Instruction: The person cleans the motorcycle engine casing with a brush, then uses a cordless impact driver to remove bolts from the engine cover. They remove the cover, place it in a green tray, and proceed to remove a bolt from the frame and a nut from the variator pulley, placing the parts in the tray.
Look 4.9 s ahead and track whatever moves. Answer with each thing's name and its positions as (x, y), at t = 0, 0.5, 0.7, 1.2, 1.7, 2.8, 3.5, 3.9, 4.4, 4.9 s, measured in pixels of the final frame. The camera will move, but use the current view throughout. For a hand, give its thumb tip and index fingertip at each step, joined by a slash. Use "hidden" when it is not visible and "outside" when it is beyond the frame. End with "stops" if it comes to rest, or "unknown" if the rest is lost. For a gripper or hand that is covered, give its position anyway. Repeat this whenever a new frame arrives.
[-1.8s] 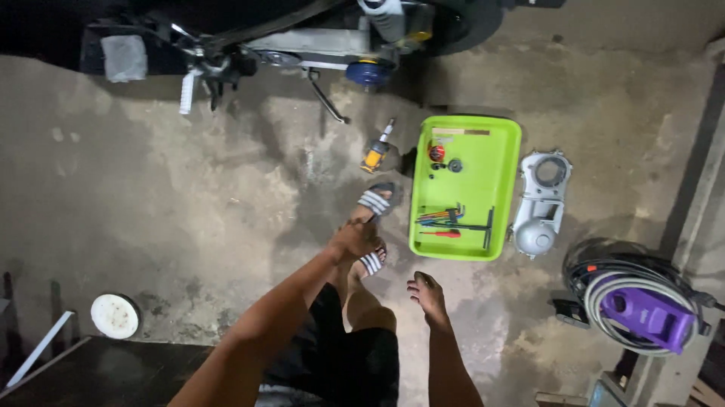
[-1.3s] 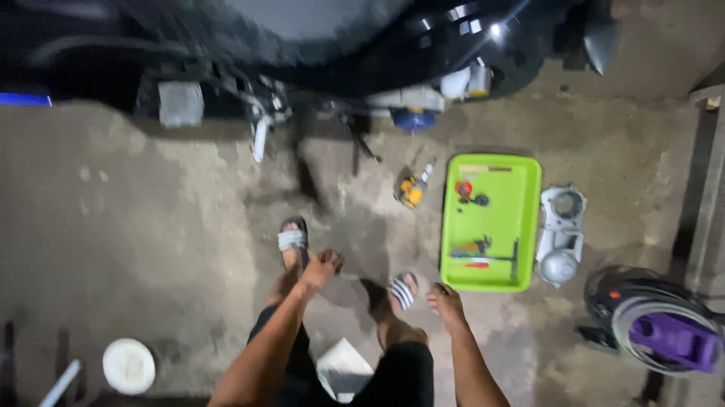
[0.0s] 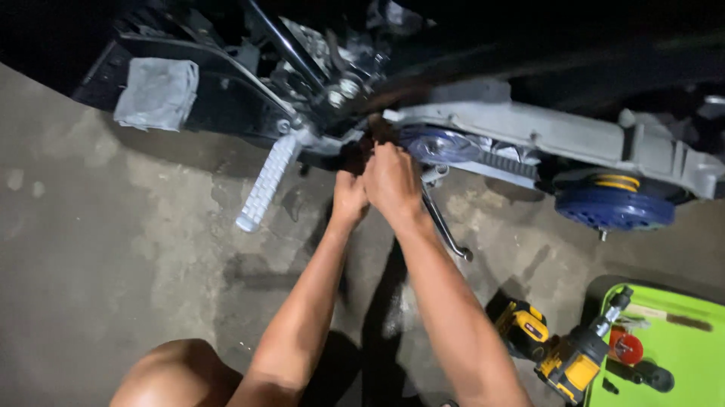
black rubber hose: (372, 141) (381, 124) (385, 116) (395, 96) (379, 85) hidden (365, 69) (367, 104) hidden hidden
left hand: (371, 168)/(371, 147) (380, 161)/(387, 162) (381, 164)/(386, 161) (392, 185)/(398, 182) (394, 187)/(400, 183) (396, 201)/(400, 203) (398, 214)/(401, 217) (400, 216)/(405, 221) (403, 218)/(406, 222) (402, 222)/(407, 225)
right hand: (372, 156)/(371, 150) (382, 140)/(376, 131) (367, 109)/(357, 103) (376, 83)/(374, 76) (336, 72)/(339, 71) (387, 130)/(380, 127) (358, 71)/(359, 59) (348, 109)/(347, 91) (347, 111)/(335, 108) (345, 106)/(346, 124)

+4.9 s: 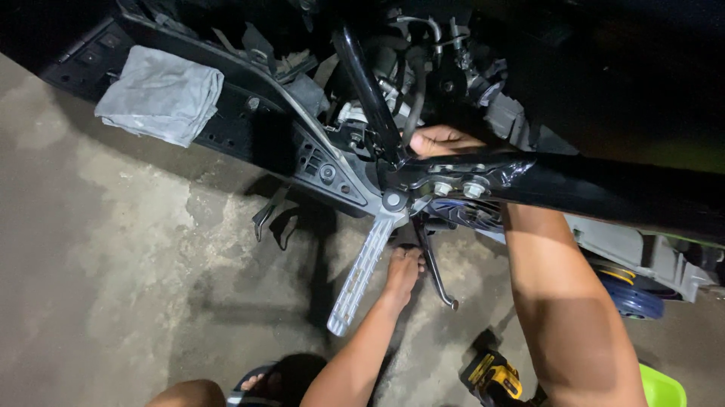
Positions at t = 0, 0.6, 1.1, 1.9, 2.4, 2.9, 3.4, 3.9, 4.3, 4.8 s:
black rubber hose: hidden hidden hidden (422, 241) (449, 178) (491, 187) (498, 207) hidden hidden hidden
left hand: (417, 250)/(421, 253) (422, 253)/(429, 256) (423, 251)/(427, 256) (430, 239)/(438, 240) (447, 210)/(438, 202) (498, 224)/(496, 202) (479, 183)/(486, 194) (478, 175)/(483, 177) (485, 188)/(481, 173) (498, 179)/(505, 174)
right hand: (413, 144)/(401, 158) (430, 113)/(404, 116) (433, 123)/(414, 133) (527, 226)/(514, 208) (527, 284)/(505, 266) (503, 211)/(507, 187) (502, 219)/(495, 203) (507, 135)/(505, 128) (514, 133)/(513, 128) (513, 132)/(512, 128)

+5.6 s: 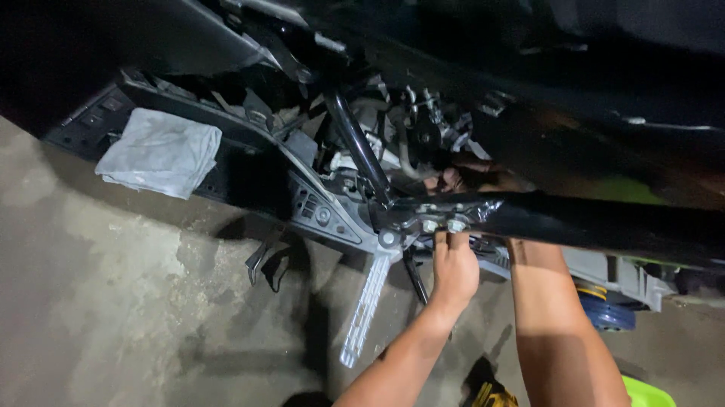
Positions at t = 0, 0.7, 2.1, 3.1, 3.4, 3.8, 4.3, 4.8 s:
yellow cordless impact driver: (491, 396) (491, 396) (491, 396) (480, 386) (476, 387) (481, 391) (490, 396) (500, 394)
short dark socket: (579, 358) (579, 358) (579, 358) (578, 343) (584, 336) stops
left hand: (463, 238)/(470, 222) (453, 227)/(459, 212) (501, 323)/(509, 317) (575, 364)/(566, 358) (569, 360)/(561, 360) (574, 361)/(566, 368) (570, 361)/(564, 364) (565, 359)/(558, 366)
right hand: (470, 170)/(462, 167) (445, 166)/(442, 161) (663, 403)/(602, 322) (583, 351)/(561, 339) (585, 345)/(566, 331) (589, 342)/(569, 331) (588, 340)/(567, 327) (588, 337)/(578, 326)

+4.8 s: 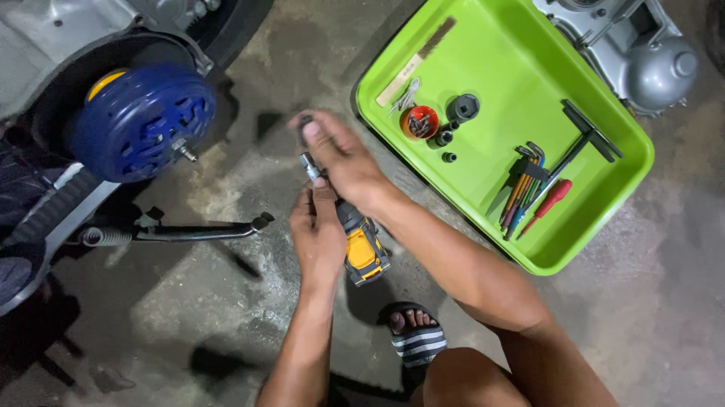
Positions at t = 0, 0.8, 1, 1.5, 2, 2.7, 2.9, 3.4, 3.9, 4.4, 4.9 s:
yellow cordless impact driver: (361, 245) (329, 260) stops
short dark socket: (306, 124) (462, 142) (427, 172) stops
left hand: (322, 185)/(337, 188) (276, 217)/(285, 200) (118, 285)/(138, 254) outside/(3, 212) outside/(11, 211) outside/(4, 213) outside/(6, 216) outside/(26, 186) outside/(39, 188) outside/(43, 189) outside/(22, 207)
right hand: (311, 130)/(300, 127) (463, 148)/(476, 136) (504, 140)/(505, 126) (90, 348)/(120, 331) (89, 288)/(103, 289) (18, 176)/(39, 188) (47, 166)/(36, 181) (54, 170)/(44, 175) (49, 156)/(62, 163) (26, 176)/(59, 181) (172, 334)/(175, 301)

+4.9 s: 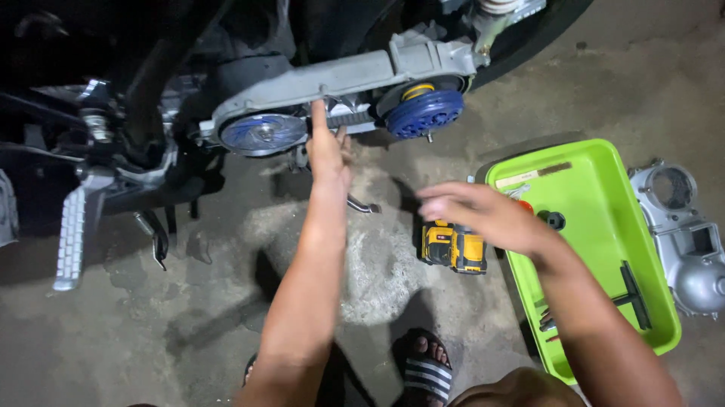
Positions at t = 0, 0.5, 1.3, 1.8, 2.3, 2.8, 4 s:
yellow cordless impact driver: (464, 246) (464, 246) (464, 246) (464, 246) (449, 262) (459, 300) (463, 277)
long black socket: (528, 233) (528, 233) (544, 232) (417, 235) (372, 208) (402, 211) (429, 172)
left hand: (317, 102)/(335, 109) (390, 207)/(394, 211) (401, 231)/(407, 232) (414, 210)/(415, 204) (364, 177)/(368, 188) (391, 175)/(393, 192) (451, 161)/(447, 171)
right hand: (442, 207)/(427, 198) (562, 244)/(556, 242) (538, 237)/(556, 234) (496, 274)/(495, 256) (430, 262)/(432, 256) (440, 309)/(443, 294) (438, 275)/(436, 263)

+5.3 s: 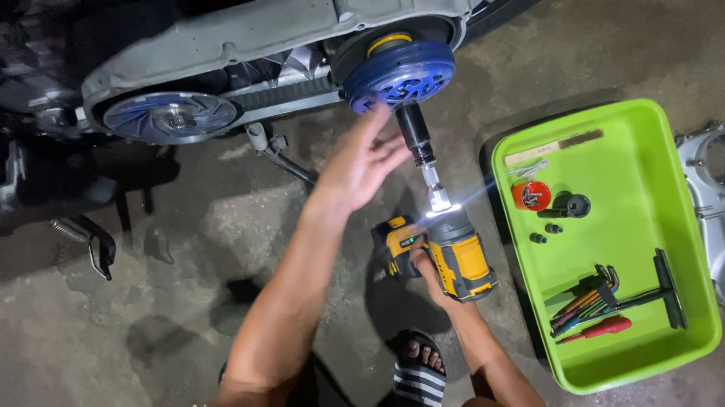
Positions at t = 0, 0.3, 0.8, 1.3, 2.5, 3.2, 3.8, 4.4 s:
yellow cordless impact driver: (458, 254) (451, 254) (442, 252) (441, 251) (457, 296) (442, 295) (464, 296) (491, 274)
long black socket: (415, 131) (414, 130) (408, 129) (405, 128) (405, 176) (375, 241) (378, 242) (420, 232)
left hand: (379, 104)/(397, 107) (371, 69)/(387, 87) (331, 75)/(379, 84) (346, 66)/(386, 80) (374, 140)/(405, 145) (376, 218)/(377, 232) (360, 215)/(378, 218) (356, 226)/(366, 226)
right hand: (418, 254)/(420, 234) (432, 238)/(427, 219) (412, 247)/(411, 229) (408, 241)/(410, 237) (427, 289)/(429, 275) (442, 325)/(445, 306) (453, 324)/(438, 302) (477, 301)/(465, 292)

